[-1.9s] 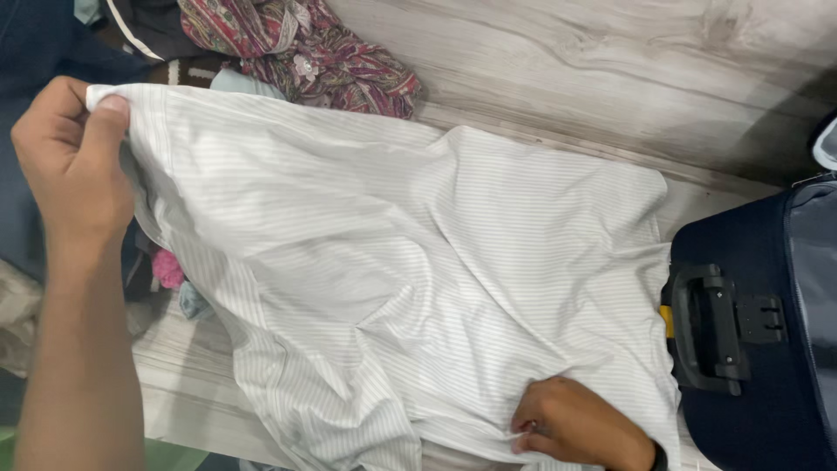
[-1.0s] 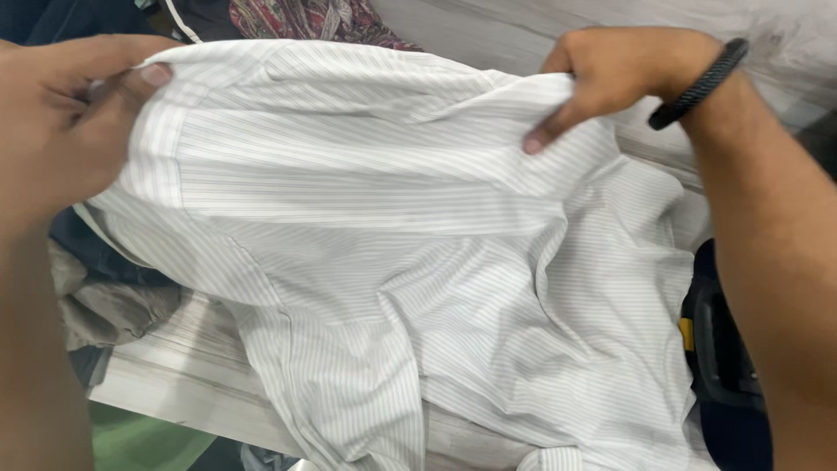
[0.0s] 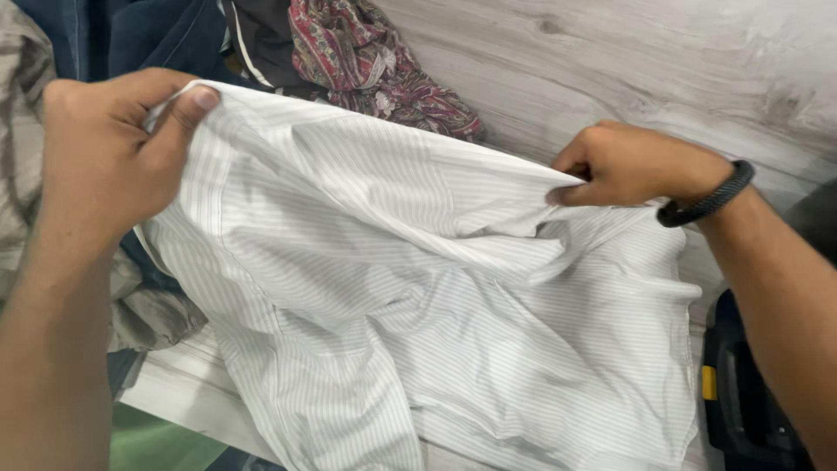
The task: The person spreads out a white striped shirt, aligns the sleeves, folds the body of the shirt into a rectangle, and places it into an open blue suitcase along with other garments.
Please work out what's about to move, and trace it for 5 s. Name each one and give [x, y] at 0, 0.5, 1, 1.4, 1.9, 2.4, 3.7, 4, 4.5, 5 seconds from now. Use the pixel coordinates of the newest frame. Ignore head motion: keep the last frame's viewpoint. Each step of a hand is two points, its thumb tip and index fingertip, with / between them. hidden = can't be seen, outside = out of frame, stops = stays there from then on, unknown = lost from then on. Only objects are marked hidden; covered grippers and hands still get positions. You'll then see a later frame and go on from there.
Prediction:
white striped shirt: [418, 288] [410, 279] [423, 298] [431, 309] [431, 302] [430, 286] [398, 276] [405, 277] [415, 275] [414, 283]
left hand: [216, 97]/[212, 92] [207, 112]/[192, 116] unknown
right hand: [551, 201]/[563, 196] [690, 60]/[691, 73] [567, 181]/[569, 127] [612, 279]/[644, 257] [652, 271]/[679, 246] [670, 233]/[708, 219] [632, 347]/[653, 335] [637, 351]/[668, 332] [585, 373]/[585, 352] [613, 373]/[624, 367]

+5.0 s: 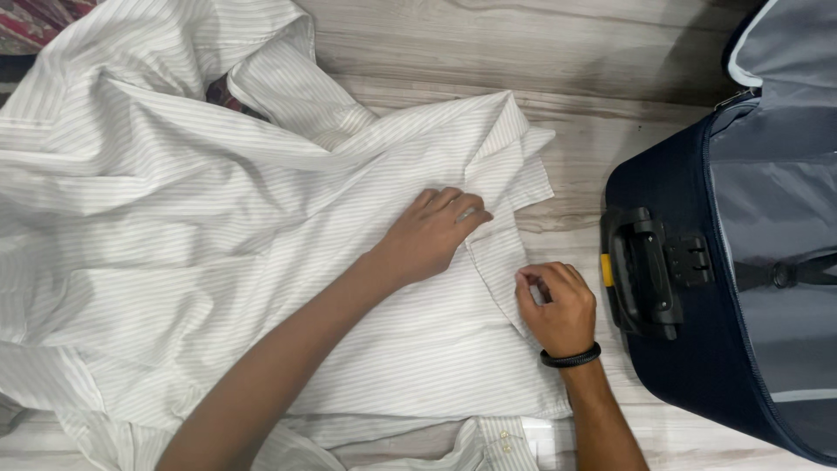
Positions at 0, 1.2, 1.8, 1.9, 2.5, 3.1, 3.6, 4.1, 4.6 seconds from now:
white striped shirt: [275, 255] [272, 254] [280, 245] [281, 247] [274, 243] [277, 247] [277, 243] [283, 236] [285, 243]
left hand: [455, 231]/[482, 216] [438, 153]/[436, 123] [386, 114]/[389, 108] [393, 113]/[395, 106] [419, 131]/[423, 125] [447, 147]/[480, 136] [496, 124]/[513, 130] [536, 74]/[535, 75] [498, 161]/[502, 110]
right hand: [518, 276]/[527, 266] [515, 263]/[523, 229] [548, 196]/[551, 188] [561, 200]/[564, 193] [507, 288]/[528, 257] [525, 293]/[533, 268] [579, 300]/[589, 299] [572, 314]/[584, 306] [500, 318]/[531, 264]

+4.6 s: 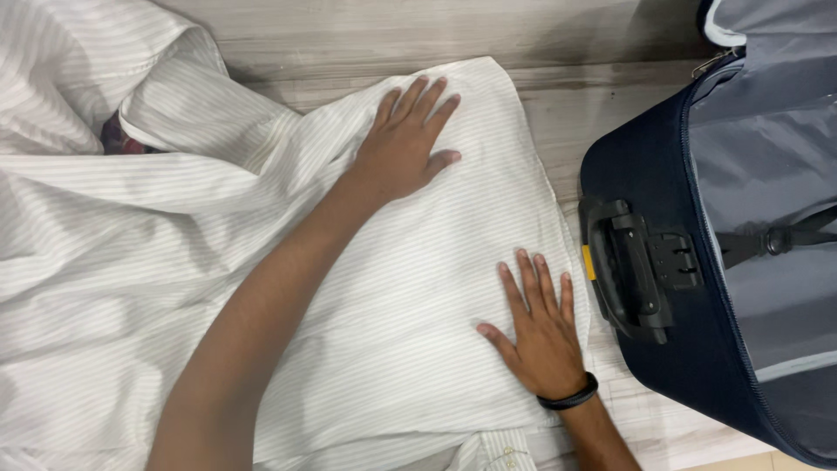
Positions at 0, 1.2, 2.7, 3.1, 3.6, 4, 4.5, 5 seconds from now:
white striped shirt: [229, 281] [241, 274] [241, 302] [245, 316] [271, 326] [274, 324] [275, 328] [291, 329]
left hand: [457, 156]/[454, 98] [254, 319]/[237, 264] outside [270, 421]/[263, 409] [274, 427]/[271, 415] [104, 431]/[35, 440] outside [96, 467]/outside
right hand: [477, 326]/[504, 265] [412, 377]/[413, 304] [520, 418]/[513, 404] [460, 379]/[461, 355] [422, 361]/[431, 332] [370, 258]/[377, 194] [383, 252]/[401, 186] [386, 258]/[407, 189]

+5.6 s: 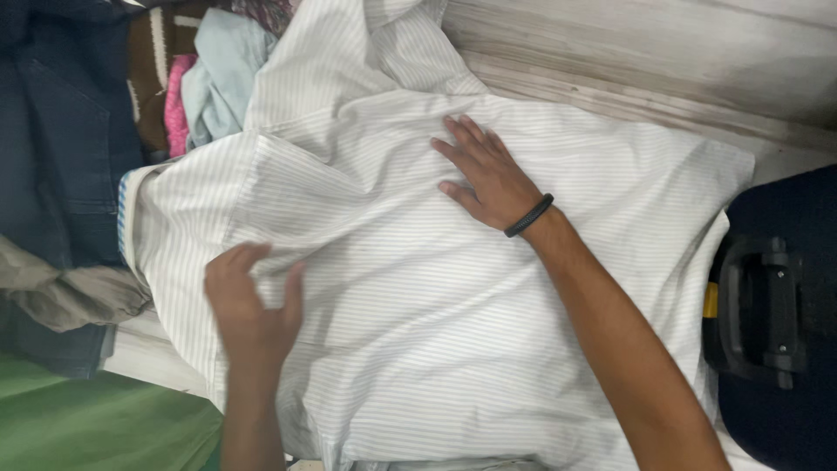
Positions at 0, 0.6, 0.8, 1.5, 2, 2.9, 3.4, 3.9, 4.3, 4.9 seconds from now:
white striped shirt: [425, 281] [423, 282] [421, 281] [413, 274] [417, 271] [413, 266] [415, 242] [426, 241] [420, 221] [430, 220]
left hand: [288, 277]/[250, 261] [340, 266]/[293, 218] [339, 270]/[291, 221] [328, 263]/[275, 217] [352, 155]/[328, 98] [310, 110]/[292, 70] outside unknown
right hand: [444, 183]/[442, 141] [336, 115]/[299, 76] [286, 137]/[244, 112] [398, 91]/[389, 32] [525, 232]/[553, 173] [654, 146]/[678, 114] [554, 110]/[563, 79] [384, 105]/[380, 65] [578, 112]/[610, 105] [734, 91]/[755, 60]

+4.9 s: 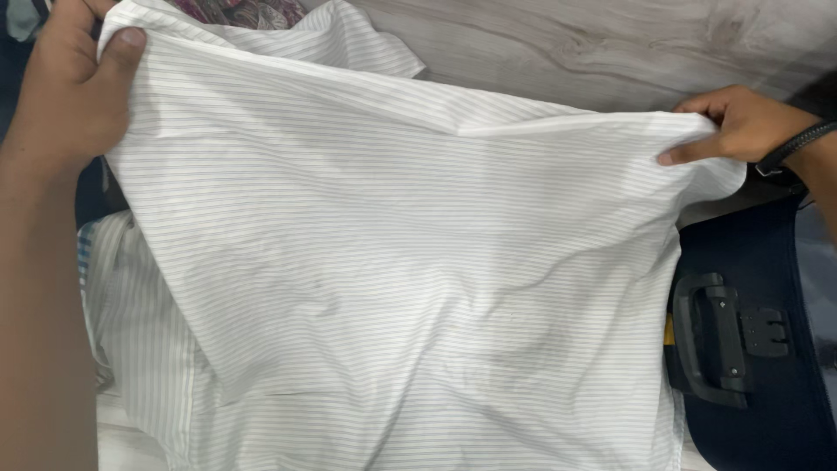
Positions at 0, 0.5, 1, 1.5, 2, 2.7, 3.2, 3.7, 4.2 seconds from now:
white striped shirt: [405, 275] [395, 285] [393, 303] [391, 329] [379, 339] [368, 358] [389, 367] [394, 367] [403, 348]
left hand: [131, 28]/[134, 33] [160, 79]/[147, 48] [146, 138]/[99, 121] [157, 260]/[171, 237] [138, 264]/[164, 211] [118, 224]/[120, 201] [111, 229]/[98, 170] [164, 186]/[169, 171] [126, 145]/[129, 133]
right hand: [662, 159]/[675, 134] [678, 155]/[692, 140] [683, 203]/[682, 200] [599, 298]/[578, 254] [471, 151]/[454, 108] [516, 184]/[546, 188] [528, 352]/[540, 348] [643, 247]/[633, 265] outside/[506, 454]

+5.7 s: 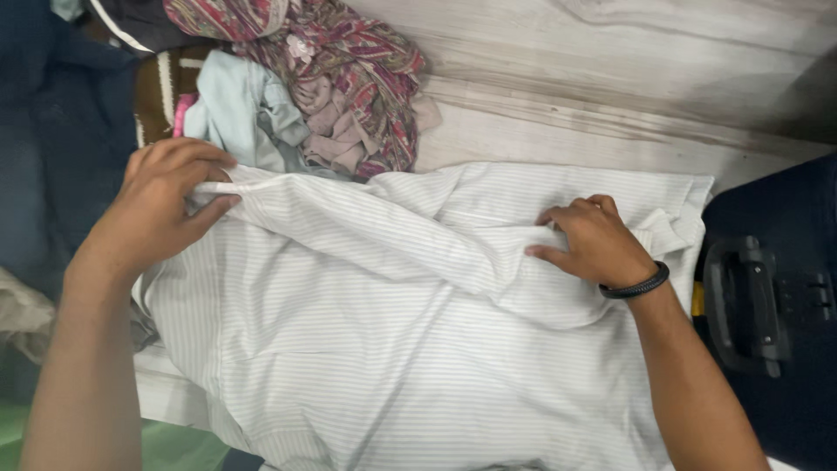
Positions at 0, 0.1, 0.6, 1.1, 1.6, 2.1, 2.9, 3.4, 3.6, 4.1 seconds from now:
white striped shirt: [412, 314] [411, 319] [404, 313] [415, 309] [414, 294] [414, 271] [411, 286] [403, 276] [402, 254] [386, 246]
left hand: [231, 207]/[226, 187] [221, 212]/[220, 192] [185, 185]/[180, 165] [348, 237]/[332, 179] [362, 212]/[340, 156] [358, 203]/[351, 162] [236, 442]/[266, 401] [197, 410]/[215, 392] [166, 320]/[173, 311] [220, 282]/[197, 279]
right hand: [530, 253]/[543, 225] [540, 250]/[550, 239] [591, 205]/[616, 183] [500, 238]/[515, 187] [524, 226]/[555, 172] [527, 204]/[561, 150] [607, 441]/[596, 394] [678, 357]/[667, 347] [686, 271]/[668, 262] [614, 271]/[618, 251]

